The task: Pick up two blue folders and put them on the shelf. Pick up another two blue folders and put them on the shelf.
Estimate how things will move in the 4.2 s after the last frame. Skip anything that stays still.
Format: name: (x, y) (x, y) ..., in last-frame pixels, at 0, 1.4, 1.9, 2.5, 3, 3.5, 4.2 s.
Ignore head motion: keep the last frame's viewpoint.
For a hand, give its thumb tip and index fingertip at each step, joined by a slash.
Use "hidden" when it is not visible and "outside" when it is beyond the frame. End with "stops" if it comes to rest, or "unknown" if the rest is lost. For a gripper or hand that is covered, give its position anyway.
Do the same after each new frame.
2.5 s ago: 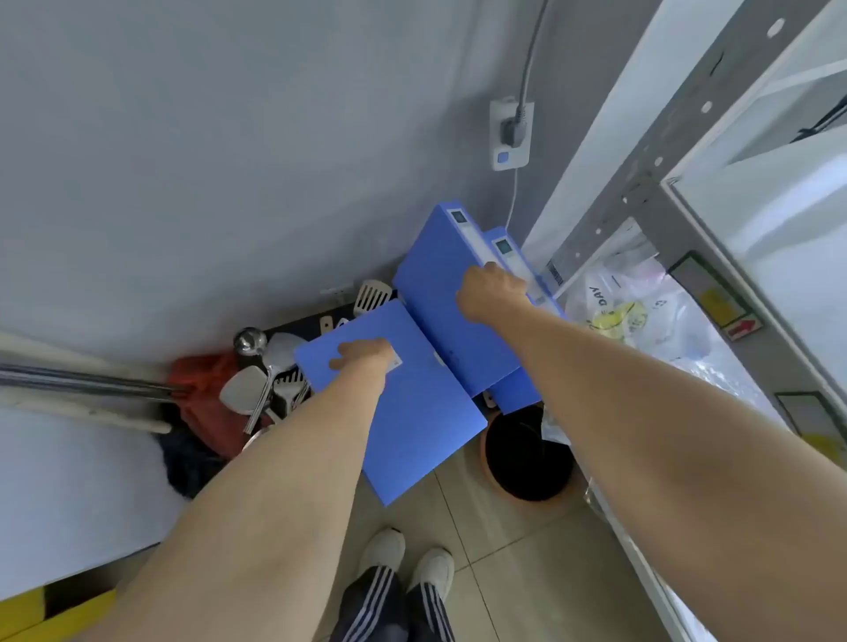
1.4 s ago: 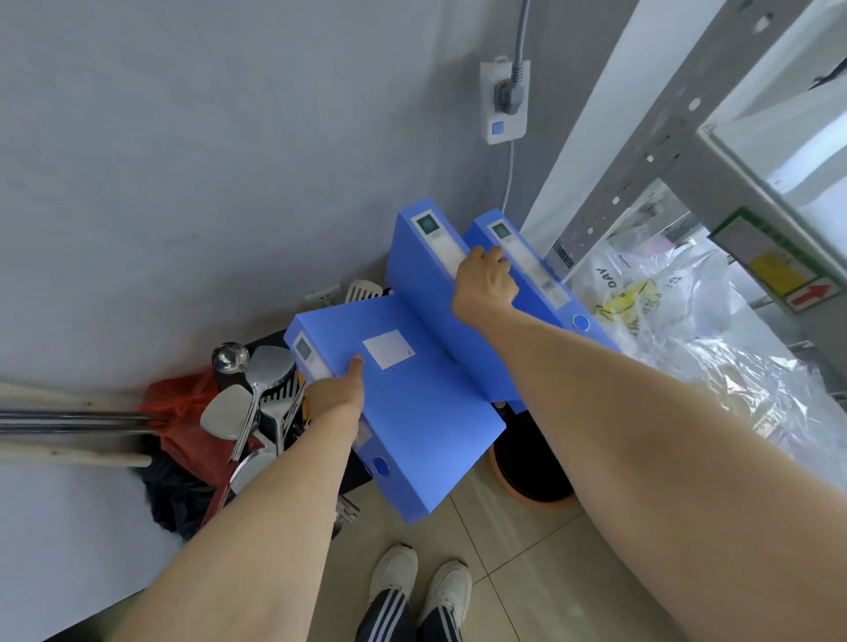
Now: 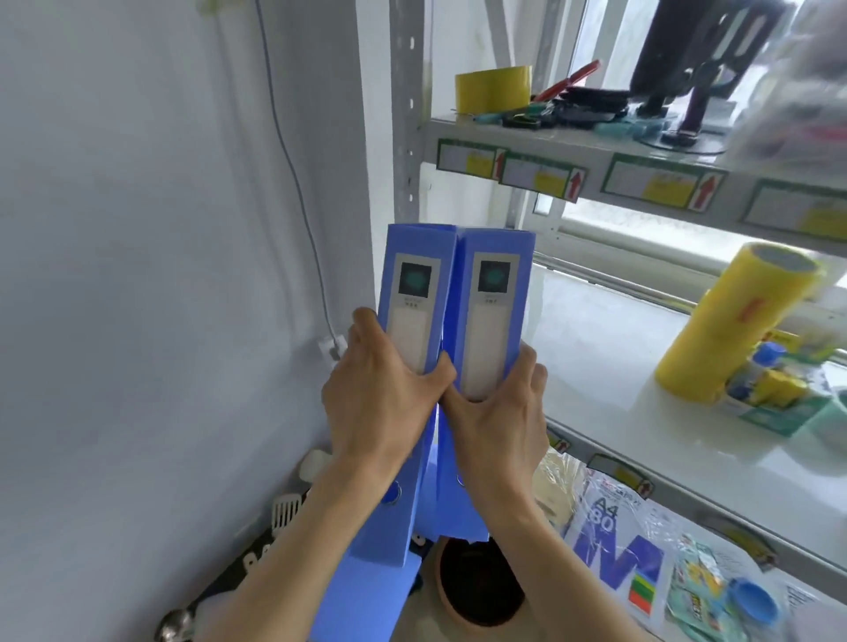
thick blue box folder: (405, 384) (505, 270) stops
thick blue box folder: (482, 377) (547, 278) (561, 284) stops
thin blue folder with red logo: (360, 600) (360, 600) (360, 600) (360, 600) (360, 600) (341, 599) (319, 571)
thick blue box folder: (402, 458) (402, 458) (402, 458) (402, 458) (402, 458) (387, 466) (368, 466)
left hand: (443, 348)/(384, 333) (523, 275)/(489, 254) (501, 296)/(468, 267) (346, 441)/(338, 450) (322, 539)/(304, 565) (316, 587)/(312, 600) (307, 536)/(296, 549)
right hand: (443, 357)/(500, 345) (511, 298)/(564, 280) (532, 312)/(574, 302) (395, 435)/(400, 424) (398, 460)/(400, 443) (406, 458)/(417, 428) (372, 468)/(386, 438)

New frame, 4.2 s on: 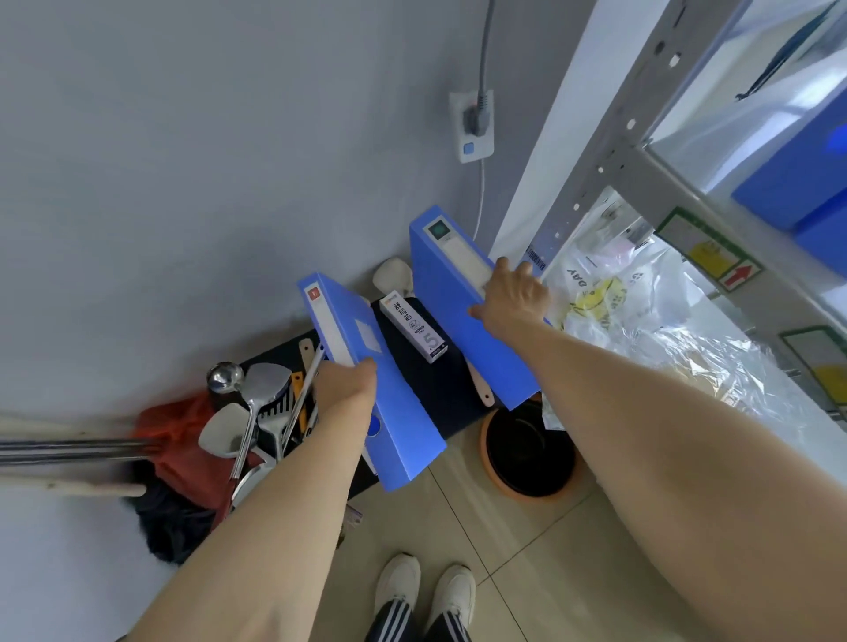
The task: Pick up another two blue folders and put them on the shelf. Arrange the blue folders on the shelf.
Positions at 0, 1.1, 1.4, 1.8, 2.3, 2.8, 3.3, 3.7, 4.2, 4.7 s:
thick blue box folder: (794, 165) (794, 165) (794, 165) (794, 165) (794, 165) (794, 165) (794, 165) (794, 165) (794, 165) (814, 47)
thin blue folder with red logo: (371, 384) (643, 236) outside outside outside outside outside outside outside outside
thick blue box folder: (474, 307) outside hidden hidden outside outside outside outside outside outside
left hand: (370, 358)/(353, 365) outside/(838, 201) unknown
right hand: (474, 310)/(505, 277) outside unknown

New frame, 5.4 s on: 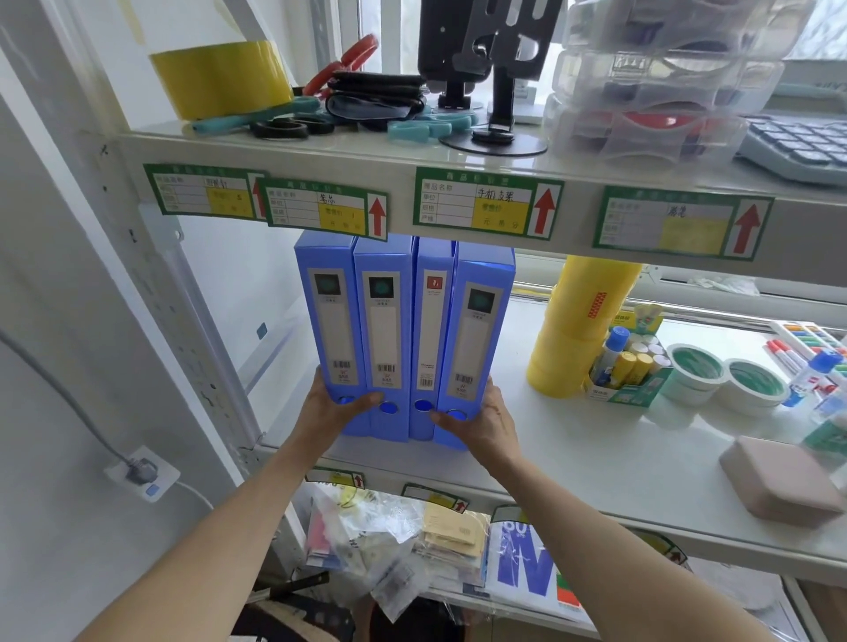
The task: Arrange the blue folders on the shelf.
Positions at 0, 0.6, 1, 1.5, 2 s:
left hand: (380, 395)/(351, 359) (375, 388)/(349, 352) (373, 390)/(353, 357) (376, 394)/(357, 360) (363, 426)/(340, 393)
right hand: (429, 411)/(464, 369) (425, 410)/(462, 369) (428, 420)/(468, 368) (435, 421)/(460, 368) (445, 428)/(480, 369)

